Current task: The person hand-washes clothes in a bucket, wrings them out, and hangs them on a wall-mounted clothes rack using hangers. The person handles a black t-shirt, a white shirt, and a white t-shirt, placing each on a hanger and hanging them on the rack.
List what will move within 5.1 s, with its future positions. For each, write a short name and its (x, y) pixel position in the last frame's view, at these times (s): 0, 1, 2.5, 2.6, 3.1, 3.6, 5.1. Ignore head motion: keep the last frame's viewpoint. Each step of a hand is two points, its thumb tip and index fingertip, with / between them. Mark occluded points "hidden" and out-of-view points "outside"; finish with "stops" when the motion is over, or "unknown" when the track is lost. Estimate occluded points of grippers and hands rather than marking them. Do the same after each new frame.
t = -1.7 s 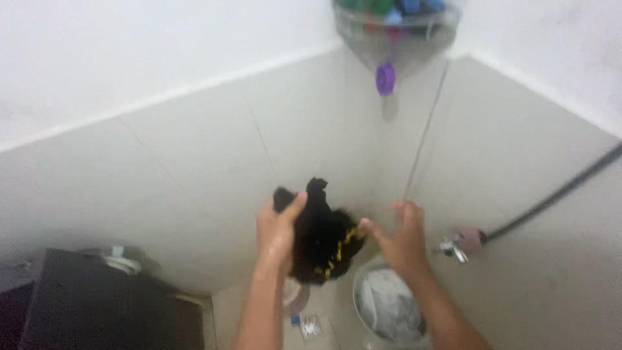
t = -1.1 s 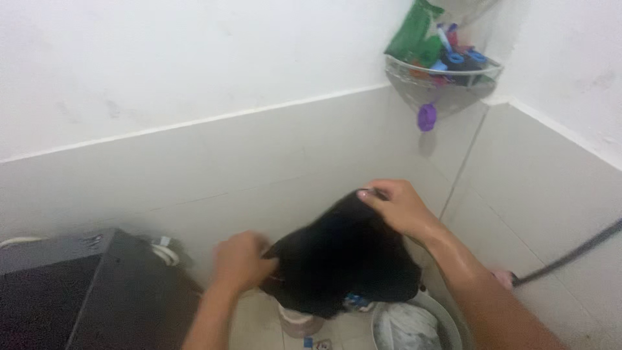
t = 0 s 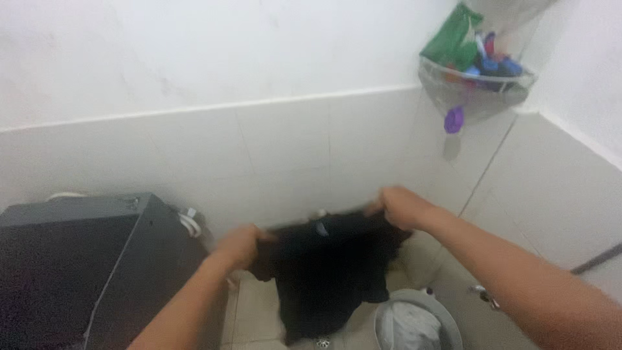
black t-shirt with yellow print: (328, 272) (154, 284) outside hidden hidden hidden outside
left hand: (248, 243)/(263, 231) outside/(50, 312) unknown
right hand: (387, 206)/(366, 204) (235, 187)/(215, 183) outside outside outside unknown

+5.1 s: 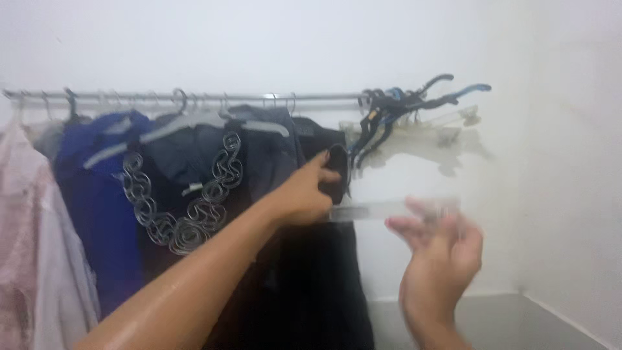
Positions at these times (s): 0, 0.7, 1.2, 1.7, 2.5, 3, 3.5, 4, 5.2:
black t-shirt with yellow print: (306, 282) (228, 327) (272, 334) (253, 293) (121, 294) outside outside outside outside
translucent plastic clip hanger: (364, 211) (259, 185) (217, 295) (230, 269) (64, 240) outside outside outside outside
left hand: (325, 204)/(337, 174) (244, 209)/(240, 223) (198, 309)/(190, 308) (227, 271)/(220, 276) outside outside outside outside outside
right hand: (463, 205)/(453, 201) outside (314, 300)/(326, 275) (259, 271)/(270, 240) (116, 223)/(169, 222) outside/(21, 145) outside outside outside

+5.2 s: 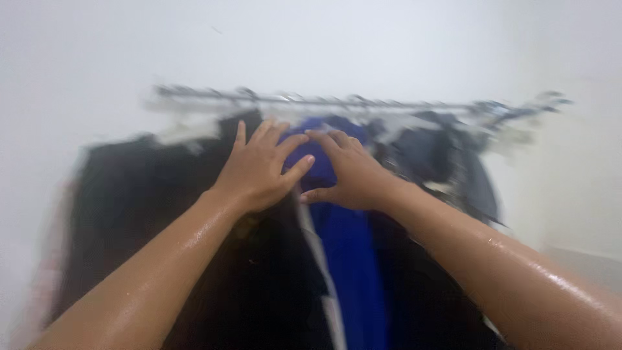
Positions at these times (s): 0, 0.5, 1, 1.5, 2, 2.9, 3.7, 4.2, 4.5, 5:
left hand: (308, 162)/(303, 132) outside outside unknown
right hand: (304, 203)/(310, 127) outside unknown

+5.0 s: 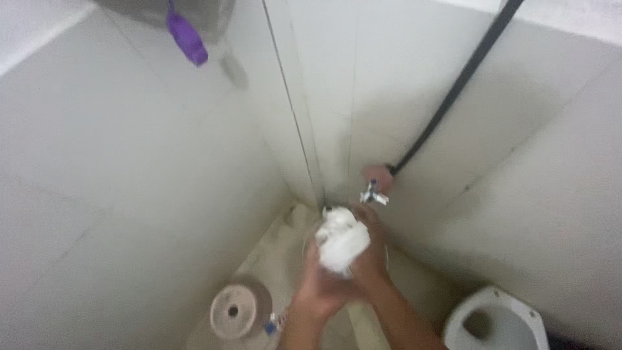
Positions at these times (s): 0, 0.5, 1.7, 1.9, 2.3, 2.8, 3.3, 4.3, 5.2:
white button-up shirt: (341, 240) (326, 256) (340, 259) (339, 263) (336, 262) (323, 279) (357, 265) (297, 291) (287, 234)
left hand: (337, 242)/(345, 244) (319, 230)/(336, 235) (343, 258)/(351, 251) (318, 259)/(344, 255) (297, 306)/(352, 284) (304, 260)/(332, 243) (337, 244)/(328, 227) (282, 284)/(263, 274) (213, 200)/(225, 175)
right hand: (331, 226)/(344, 210) (334, 293)/(340, 250) (328, 267)/(334, 253) (327, 264)/(332, 251) (334, 249)/(338, 240) (359, 319)/(349, 304) (379, 252)/(356, 267) (258, 339)/(266, 298) (262, 256)/(260, 245)

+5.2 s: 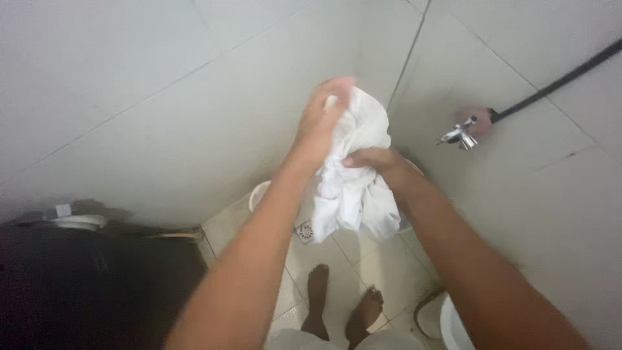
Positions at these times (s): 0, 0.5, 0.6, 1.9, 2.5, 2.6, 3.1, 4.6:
white button-up shirt: (355, 165) (314, 155) (312, 155) (302, 176) (308, 170) (313, 172) (298, 157) (273, 182)
left hand: (346, 97)/(350, 81) (360, 193)/(342, 185) (355, 199)/(336, 187) (254, 148)/(295, 134) (303, 125)/(306, 126) (301, 132)/(304, 128) (291, 118)/(291, 115) (241, 180)/(274, 161)
right hand: (354, 166)/(346, 160) (319, 167)/(310, 159) (316, 171)/(306, 157) (293, 156)/(288, 148) (304, 145)/(302, 139) (303, 149)/(309, 141) (298, 165)/(295, 146) (296, 185)/(273, 196)

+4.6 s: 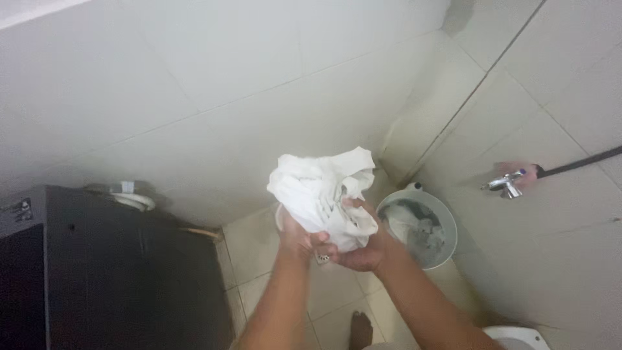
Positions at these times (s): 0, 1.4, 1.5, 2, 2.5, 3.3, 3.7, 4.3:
white button-up shirt: (324, 194) (290, 165) (289, 147) (336, 189) (265, 333) (209, 342) hidden hidden
left hand: (292, 184)/(325, 174) (210, 103)/(222, 116) (66, 66)/(128, 85) (227, 221)/(134, 97) unknown
right hand: (348, 205)/(322, 209) (361, 154)/(361, 171) (399, 119)/(389, 157) outside outside outside/(273, 17) unknown

